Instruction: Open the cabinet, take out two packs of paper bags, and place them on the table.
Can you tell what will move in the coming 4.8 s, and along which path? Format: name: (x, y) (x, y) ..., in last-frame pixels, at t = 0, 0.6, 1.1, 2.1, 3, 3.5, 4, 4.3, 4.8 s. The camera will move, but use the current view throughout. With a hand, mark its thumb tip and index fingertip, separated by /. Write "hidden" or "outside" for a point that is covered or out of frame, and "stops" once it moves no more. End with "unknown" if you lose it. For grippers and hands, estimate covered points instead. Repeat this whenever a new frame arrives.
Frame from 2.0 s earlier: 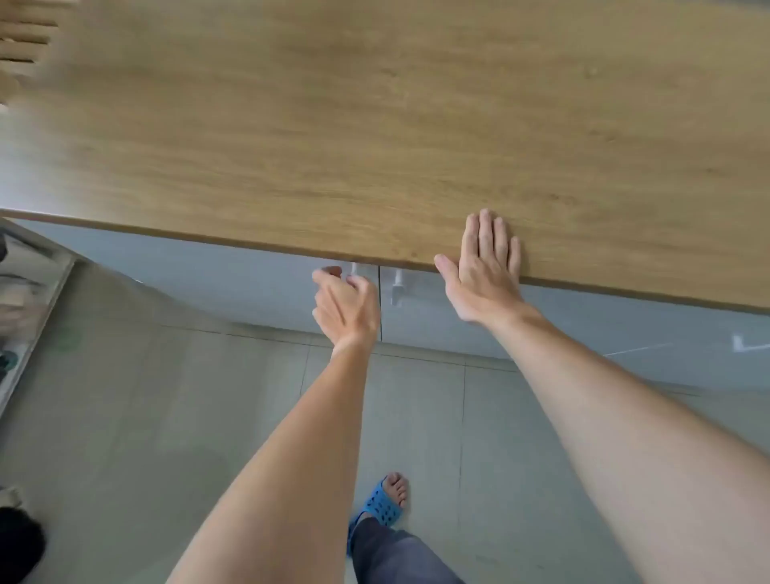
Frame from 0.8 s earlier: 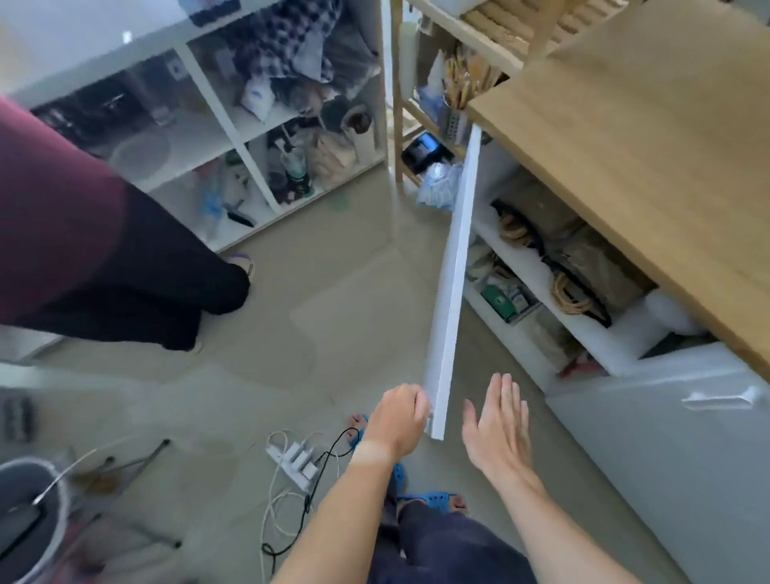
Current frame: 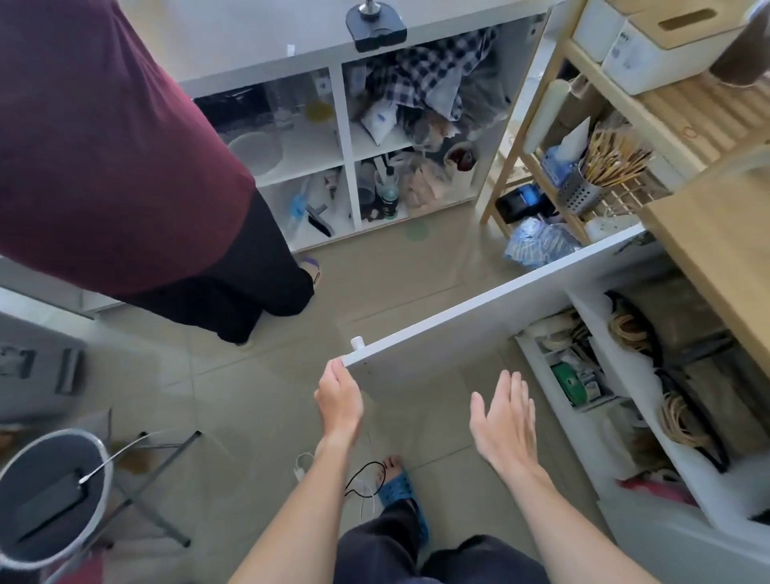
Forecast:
grey cabinet door: (481, 328) (446, 274) stops
clear plastic pack of paper bags: (662, 315) (662, 315) (662, 315) (614, 343) outside outside outside outside outside
left hand: (333, 364)/(356, 376) (506, 356)/(496, 364) (609, 300)/(602, 298) (592, 319)/(571, 324) (683, 321)/(664, 335) outside outside outside (722, 382)/(708, 360)
right hand: (479, 393)/(511, 370) (595, 389)/(629, 386) (669, 338)/(688, 346) (632, 352)/(625, 378) outside outside outside outside outside

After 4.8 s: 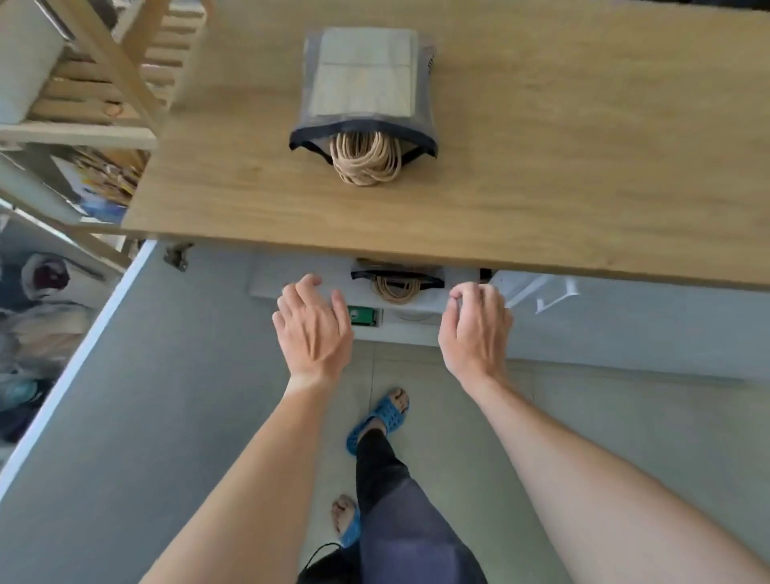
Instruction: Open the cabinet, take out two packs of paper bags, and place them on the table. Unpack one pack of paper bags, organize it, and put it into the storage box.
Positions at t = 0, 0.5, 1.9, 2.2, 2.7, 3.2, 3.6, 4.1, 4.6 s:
striped plastic pack of paper bags: (399, 272) (399, 272) (409, 402) (474, 324) (544, 149) (533, 109) (534, 107) (537, 99) (538, 103)
left hand: (332, 294)/(314, 285) (368, 275)/(355, 274) (328, 438)/(320, 413) (377, 356)/(367, 326) (494, 151)/(480, 144) (472, 135)/(469, 110) (507, 95)/(482, 109) (406, 138)/(399, 142) (349, 140)/(356, 149)
right hand: (455, 301)/(454, 300) (426, 269)/(438, 265) (467, 429)/(500, 425) (549, 366)/(564, 373) (607, 155)/(625, 178) (581, 109)/(593, 139) (591, 98)/(610, 140) (476, 141)/(499, 142) (402, 176)/(414, 167)

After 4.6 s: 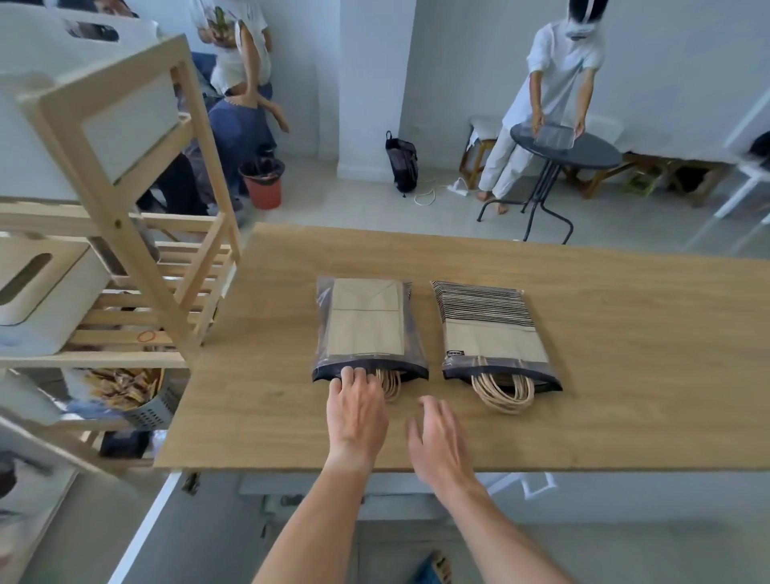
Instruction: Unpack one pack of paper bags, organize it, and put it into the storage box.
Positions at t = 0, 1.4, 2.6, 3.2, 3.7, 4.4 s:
stack of small brown paper bags: hidden (382, 399) (507, 438) (473, 416) (474, 421) (467, 420)
left hand: (369, 387)/(371, 387) (405, 500)/(393, 496) (481, 437)/(480, 437) (475, 412)/(458, 414) (437, 423)/(451, 401) (442, 429)/(461, 401)
right hand: (410, 412)/(417, 399) (386, 406)/(416, 407) (517, 470)/(510, 452) (463, 392)/(452, 381) (486, 395)/(472, 386) (475, 389)/(461, 383)

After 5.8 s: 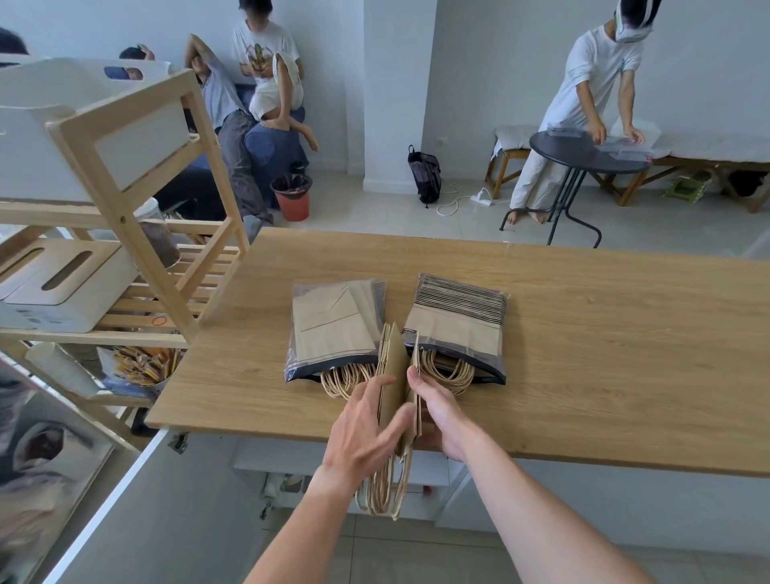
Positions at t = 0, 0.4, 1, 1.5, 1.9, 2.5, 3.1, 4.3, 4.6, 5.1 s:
stack of small brown paper bags: (398, 388) (407, 388) (395, 401) (426, 387) (423, 388) (420, 387) (419, 390) (431, 328) (441, 291) (355, 155)
left hand: (411, 402)/(396, 375) (418, 410)/(405, 384) (360, 406)/(370, 382) (393, 365)/(413, 373) (386, 335)/(399, 364) (372, 338)/(390, 374) (363, 356)/(357, 340) (359, 278)/(395, 326) (361, 234)/(406, 280) (313, 171)/(323, 171)
right hand: (406, 359)/(402, 367) (416, 359)/(397, 384) (461, 440)/(442, 402) (443, 378)/(444, 365) (437, 388)/(447, 363) (422, 385)/(436, 367) (430, 395)/(430, 381) (463, 288)/(452, 316) (465, 250)/(449, 277) (388, 180)/(377, 168)

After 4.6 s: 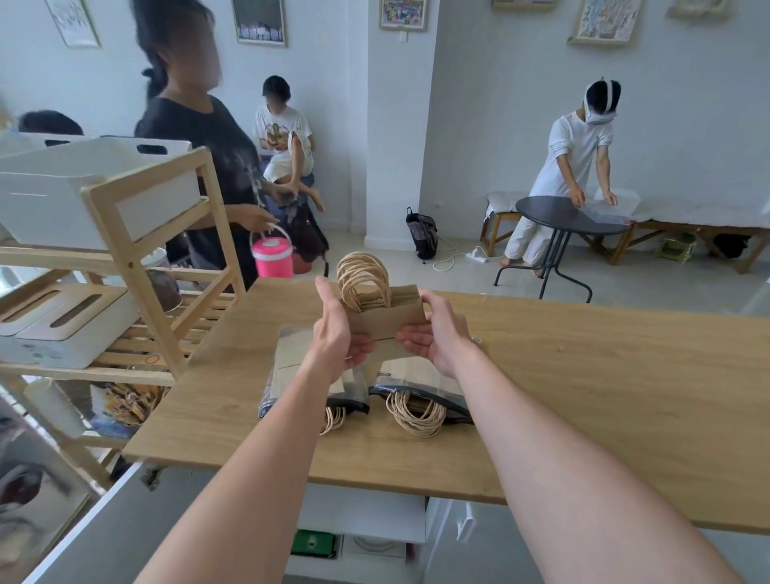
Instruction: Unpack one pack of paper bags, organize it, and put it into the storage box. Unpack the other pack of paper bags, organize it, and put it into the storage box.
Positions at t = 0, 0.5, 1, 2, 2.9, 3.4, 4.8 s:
striped plastic pack of paper bags: (423, 379) (423, 379) hidden hidden hidden hidden (431, 346)
stack of small brown paper bags: (386, 328) (316, 216) (122, 109) outside outside hidden hidden
left hand: (322, 278)/(364, 319) (286, 228)/(294, 228) (79, 120)/(96, 135) outside outside (168, 160)/(178, 175) (429, 439)/(426, 441)
right hand: (413, 294)/(403, 318) (350, 236)/(342, 226) (169, 141)/(169, 135) outside/(3, 169) (47, 106)/(47, 110) (234, 183)/(232, 187) (453, 396)/(454, 398)

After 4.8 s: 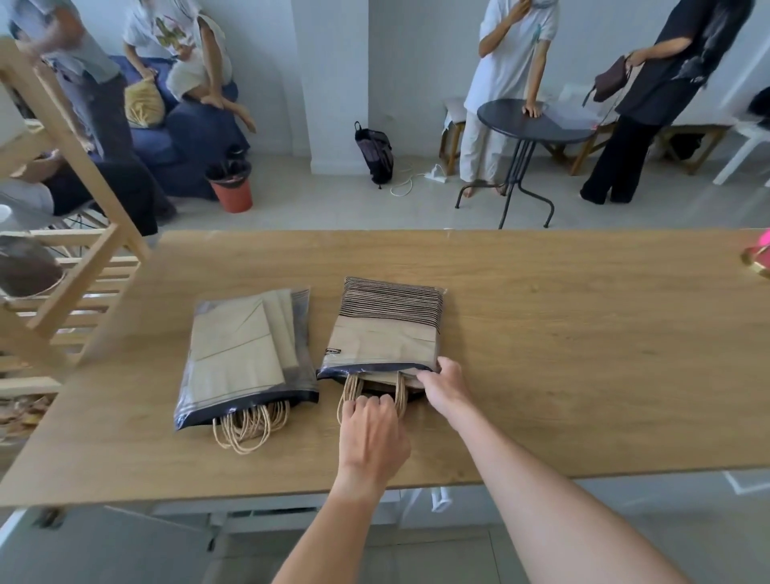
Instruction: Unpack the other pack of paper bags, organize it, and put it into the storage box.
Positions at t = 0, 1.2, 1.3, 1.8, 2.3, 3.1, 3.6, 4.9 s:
striped plastic pack of paper bags: (385, 329) (375, 349) (375, 349) (387, 351) (412, 348) (404, 359) stops
stack of larger brown paper bags: (387, 379) (386, 397) (390, 400) (394, 415) (419, 412) (397, 508) (331, 490) (293, 401)
left hand: (392, 431)/(389, 433) (384, 412)/(380, 435) (365, 394)/(366, 402) (351, 394)/(338, 370) (404, 403)/(377, 379) (362, 510)/(336, 475) (296, 503)/(289, 506) (289, 362)/(287, 360)
right hand: (419, 373)/(420, 373) (393, 391)/(410, 396) (395, 393)/(409, 393) (409, 414)/(421, 413) (434, 412)/(448, 402) outside/(433, 557) (358, 536)/(346, 518) (264, 404)/(275, 365)

